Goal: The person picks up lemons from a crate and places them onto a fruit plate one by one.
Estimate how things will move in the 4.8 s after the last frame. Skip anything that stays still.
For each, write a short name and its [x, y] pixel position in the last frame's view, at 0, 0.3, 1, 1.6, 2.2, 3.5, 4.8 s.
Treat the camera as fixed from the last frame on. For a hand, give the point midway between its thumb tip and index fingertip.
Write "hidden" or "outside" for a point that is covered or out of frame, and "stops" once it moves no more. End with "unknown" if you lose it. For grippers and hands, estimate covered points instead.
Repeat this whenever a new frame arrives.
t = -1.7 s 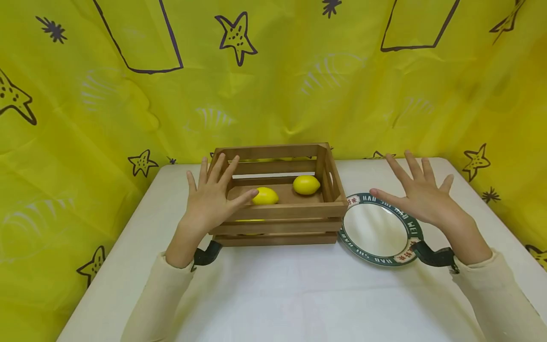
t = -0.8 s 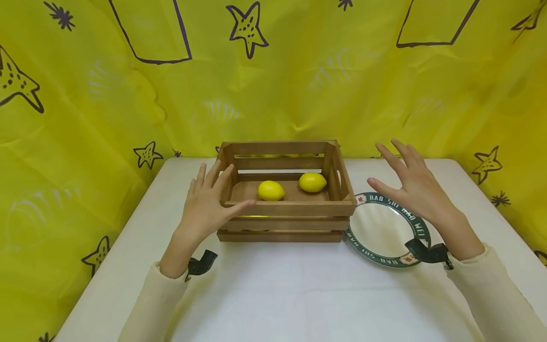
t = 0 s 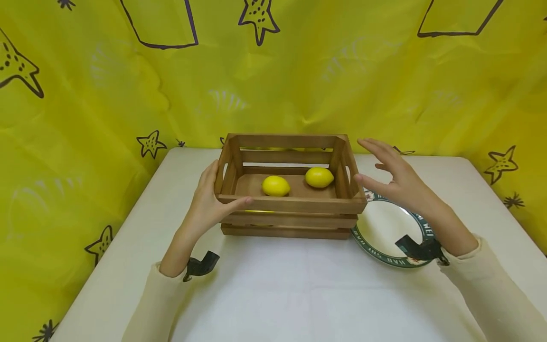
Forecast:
right hand: [362, 159] [350, 158] [327, 157] [312, 147] [295, 145] [263, 163] [273, 186]

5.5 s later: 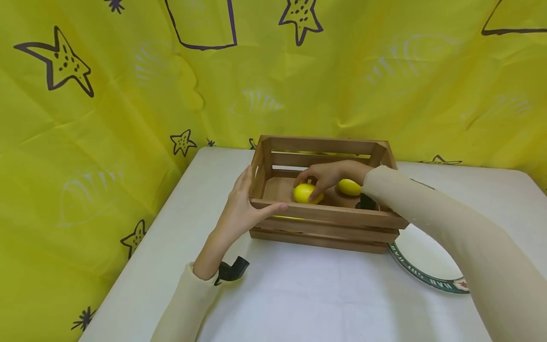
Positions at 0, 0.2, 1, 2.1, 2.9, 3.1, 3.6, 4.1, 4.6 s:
yellow lemon: [307, 194] [308, 195] [309, 188] [307, 164] [337, 152] [354, 147] [389, 149] [422, 162] [442, 178]
right hand: [306, 195] [307, 197] [307, 190] [306, 164] [335, 150] [353, 145] [387, 147] [421, 161] [442, 178]

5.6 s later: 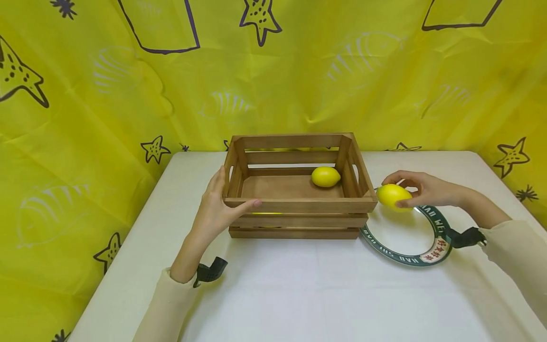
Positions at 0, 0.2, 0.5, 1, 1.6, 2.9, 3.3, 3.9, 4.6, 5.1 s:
yellow lemon: [395, 198] [394, 202] [390, 209] stops
right hand: [395, 196] [392, 201] [389, 208] [389, 208] [398, 190] [381, 176] [364, 164] [333, 162] [304, 154] [279, 162]

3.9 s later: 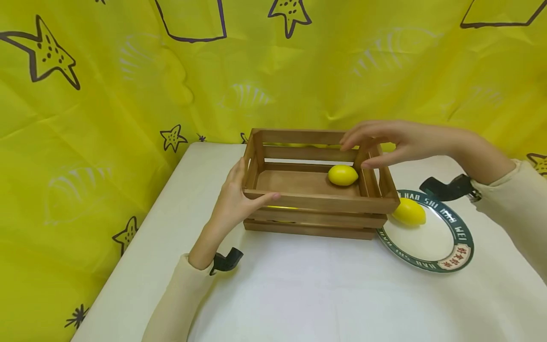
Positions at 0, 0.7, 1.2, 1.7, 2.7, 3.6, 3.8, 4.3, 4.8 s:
yellow lemon: [283, 208] [283, 208] [283, 208] [283, 208] [283, 208] [284, 210] [286, 210] [294, 200] [296, 192]
right hand: [360, 159] [329, 150] [302, 157] [281, 168] [285, 196] [291, 210] [293, 209] [296, 203] [296, 195]

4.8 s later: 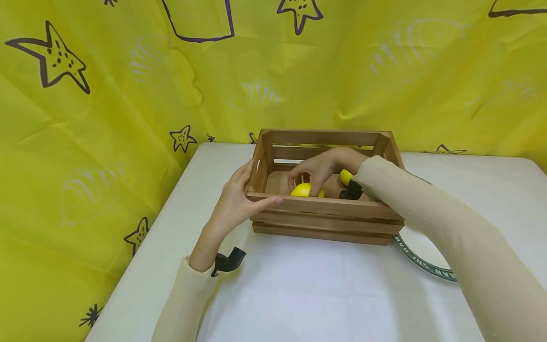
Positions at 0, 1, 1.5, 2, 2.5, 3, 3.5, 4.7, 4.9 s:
yellow lemon: [306, 194] [302, 183] [312, 179] [326, 173] [353, 169] [389, 168] [432, 171] [476, 214] [475, 218]
right hand: [306, 198] [304, 189] [314, 183] [326, 177] [351, 171] [384, 171] [426, 172] [472, 212] [470, 215]

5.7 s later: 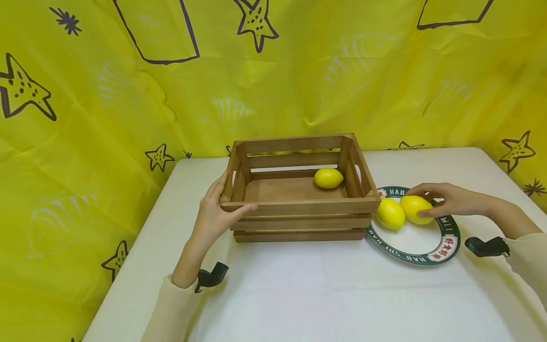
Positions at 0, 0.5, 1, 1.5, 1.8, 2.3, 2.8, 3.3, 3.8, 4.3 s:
yellow lemon: [328, 179] [328, 179] [328, 179] [328, 179] [328, 179] [328, 179] [328, 179] [328, 179] [333, 181] [335, 188]
right hand: [420, 207] [421, 198] [413, 181] [393, 162] [374, 154] [336, 155] [322, 171] [326, 178] [333, 186] [338, 191]

